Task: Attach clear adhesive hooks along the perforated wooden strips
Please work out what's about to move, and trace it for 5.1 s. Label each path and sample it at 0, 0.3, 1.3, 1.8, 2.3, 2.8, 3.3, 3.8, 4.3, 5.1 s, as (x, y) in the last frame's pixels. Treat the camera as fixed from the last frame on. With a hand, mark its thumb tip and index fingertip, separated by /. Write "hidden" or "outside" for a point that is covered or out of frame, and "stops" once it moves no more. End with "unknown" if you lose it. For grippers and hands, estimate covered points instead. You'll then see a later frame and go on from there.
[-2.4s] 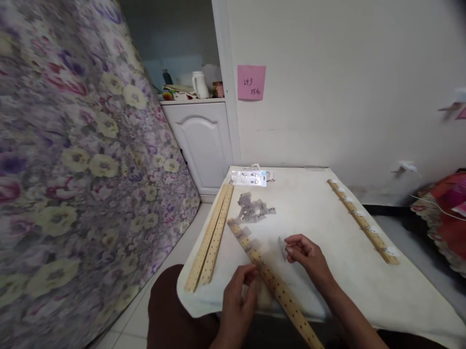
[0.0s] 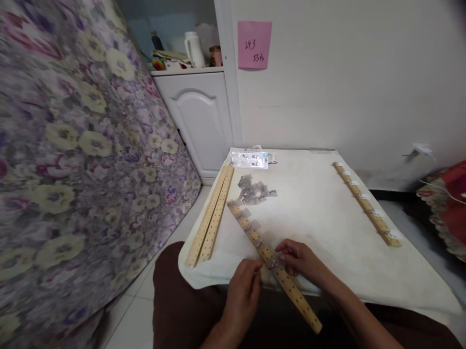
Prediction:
left hand: (259, 275)/(267, 270) (257, 281)/(269, 265) (256, 280)/(270, 262) (257, 280)/(271, 262) (261, 282)/(270, 263) (261, 281)/(270, 264) (260, 280)/(270, 263) (257, 280)/(270, 263) (253, 281)/(266, 266) (253, 282)/(266, 268)
right hand: (281, 258)/(279, 254) (281, 257)/(278, 253) (281, 256)/(278, 253) (281, 256)/(277, 253) (282, 256)/(278, 254) (279, 257)/(278, 254) (278, 257)/(278, 255) (299, 264)/(297, 261) (310, 304)/(312, 307) (309, 304)/(305, 314)

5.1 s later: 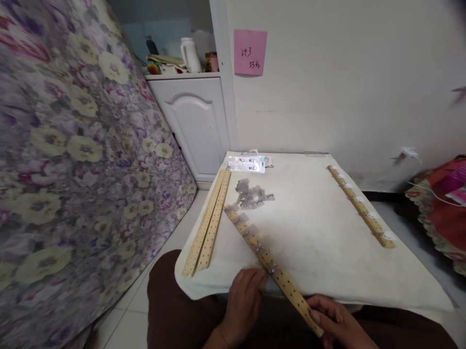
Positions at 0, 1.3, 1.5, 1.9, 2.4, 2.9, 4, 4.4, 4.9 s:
clear adhesive hook: (270, 197) (280, 203) (286, 218) (283, 256) (284, 289) (297, 311) (297, 291) stops
left hand: (253, 290)/(266, 275) (253, 274)/(260, 271) (253, 272)/(259, 270) (268, 262)/(268, 252) (288, 293)/(283, 291) (292, 299)/(285, 296) (281, 291)/(292, 298) (289, 292)/(295, 298) (291, 293)/(294, 298)
right hand: (311, 311)/(307, 321) (285, 206)/(284, 208) (295, 221)/(294, 223) (294, 263)/(295, 266) (286, 289)/(293, 291) (307, 313)/(307, 311) (301, 280)/(296, 285) (301, 278)/(294, 282) (301, 277)/(295, 281)

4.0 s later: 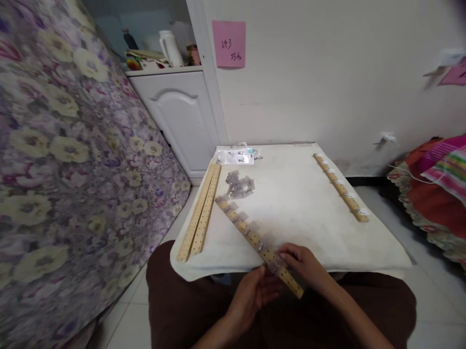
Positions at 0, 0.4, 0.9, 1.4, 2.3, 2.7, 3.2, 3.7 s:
right hand: (282, 255)/(279, 260) (283, 253)/(277, 257) (283, 253)/(278, 257) (281, 256)/(279, 259) (281, 259)/(280, 259) (280, 258)/(280, 258) (298, 263)/(295, 262) (290, 283)/(289, 289)

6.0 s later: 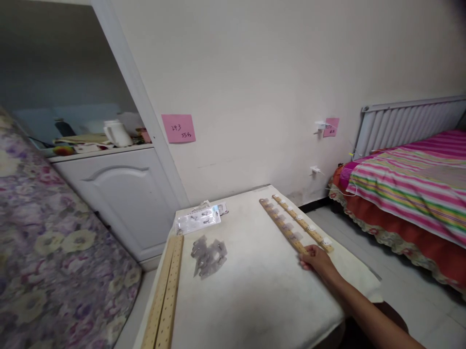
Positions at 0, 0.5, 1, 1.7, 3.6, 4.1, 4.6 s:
perforated wooden strip: (172, 294) (172, 294) (172, 294) (171, 326) (252, 337) (235, 336) (230, 330)
right hand: (298, 255)/(304, 253) (307, 255)/(311, 259) (318, 267)/(320, 260) (320, 271)/(320, 266) outside unknown

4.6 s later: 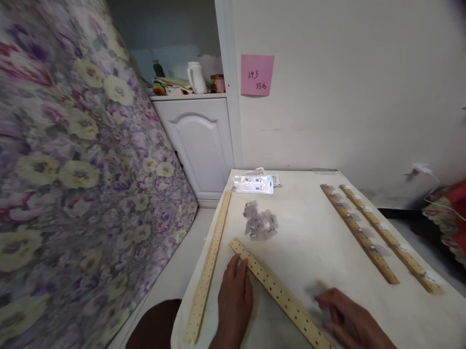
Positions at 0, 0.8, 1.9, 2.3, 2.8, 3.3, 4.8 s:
perforated wooden strip: (277, 292) (271, 287) (265, 281) stops
clear adhesive hook: hidden (270, 228) (233, 250) (230, 248) (232, 247) (237, 248) (238, 243)
left hand: (246, 278)/(247, 261) (246, 275)/(248, 260) (232, 259)/(236, 264) (229, 249)/(234, 258) (234, 249)/(238, 257) (231, 252)/(235, 253) (239, 264)/(237, 251)
right hand: (327, 318)/(317, 308) (277, 231)/(274, 232) (240, 246)/(236, 251) (242, 247)/(236, 249) (241, 248)/(234, 248) (246, 241)/(243, 240) (246, 240)/(241, 237)

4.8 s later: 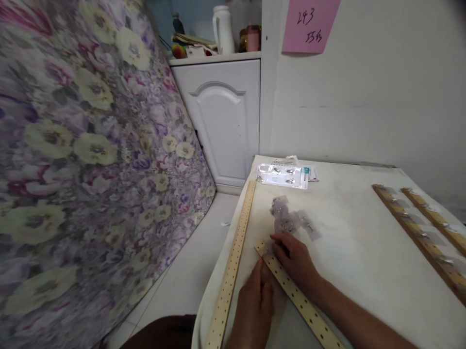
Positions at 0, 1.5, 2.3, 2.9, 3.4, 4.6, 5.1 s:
clear adhesive hook: (313, 231) (313, 231) (313, 231) (313, 231) (311, 224) (281, 263) (284, 280)
left hand: (271, 279)/(265, 257) (268, 282)/(267, 261) (270, 283)/(269, 262) (269, 278)/(267, 261) (278, 291)/(277, 269) (278, 284)/(272, 259) (278, 281)/(282, 284)
right hand: (277, 245)/(271, 239) (276, 245)/(270, 239) (273, 257)/(267, 254) (287, 248)/(276, 240) (318, 229)/(318, 226) (292, 267)/(291, 261) (291, 270)/(289, 268)

